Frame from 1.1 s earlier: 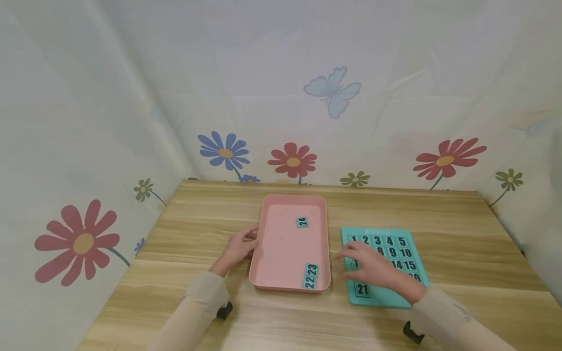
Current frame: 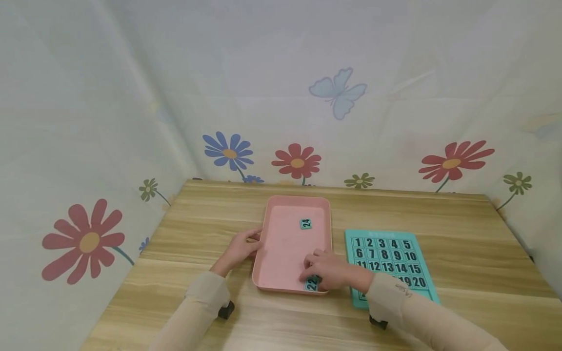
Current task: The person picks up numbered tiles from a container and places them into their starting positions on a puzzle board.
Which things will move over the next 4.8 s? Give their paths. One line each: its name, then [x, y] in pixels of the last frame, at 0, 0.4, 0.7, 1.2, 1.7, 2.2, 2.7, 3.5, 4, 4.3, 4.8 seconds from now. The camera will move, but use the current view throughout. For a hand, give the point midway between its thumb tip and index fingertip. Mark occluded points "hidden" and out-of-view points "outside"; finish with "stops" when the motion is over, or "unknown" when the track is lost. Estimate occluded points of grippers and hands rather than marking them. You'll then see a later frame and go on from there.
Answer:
teal number 22 tile: [312, 285] [309, 284] [307, 282] [313, 266] [343, 264] [373, 276] [382, 294] stops
right hand: [302, 281] [302, 281] [300, 279] [307, 265] [334, 263] [364, 275] [373, 290] [362, 286] [337, 263] [318, 259] [309, 267]

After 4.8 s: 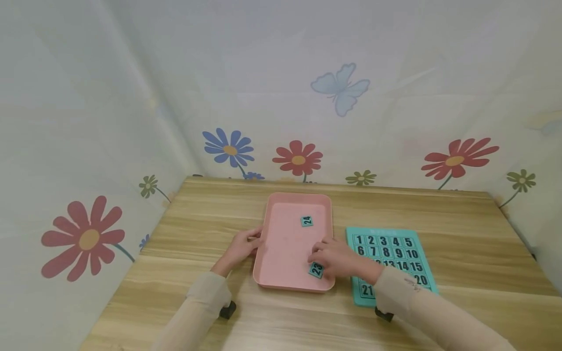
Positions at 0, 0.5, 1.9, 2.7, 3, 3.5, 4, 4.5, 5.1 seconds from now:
teal number 23 tile: [316, 270] [316, 272] [382, 270] [399, 290] [398, 293] stops
right hand: [310, 265] [309, 269] [373, 268] [388, 287] [388, 289] [376, 285] [339, 246] [309, 226] [297, 222]

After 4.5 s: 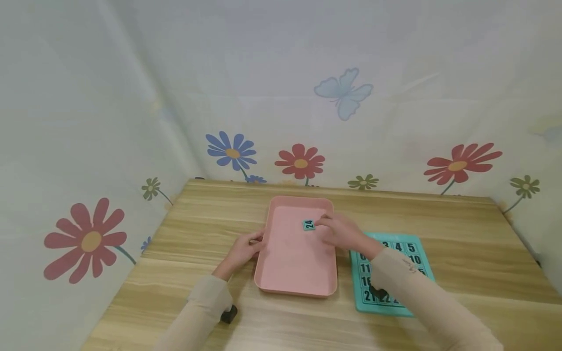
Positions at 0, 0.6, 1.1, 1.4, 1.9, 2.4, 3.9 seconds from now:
teal number 24 tile: [308, 225] [308, 229] [309, 237] [310, 243] [322, 236] [363, 244] hidden
right hand: [311, 230] [299, 226] [302, 237] [304, 242] [313, 237] [353, 244] unknown

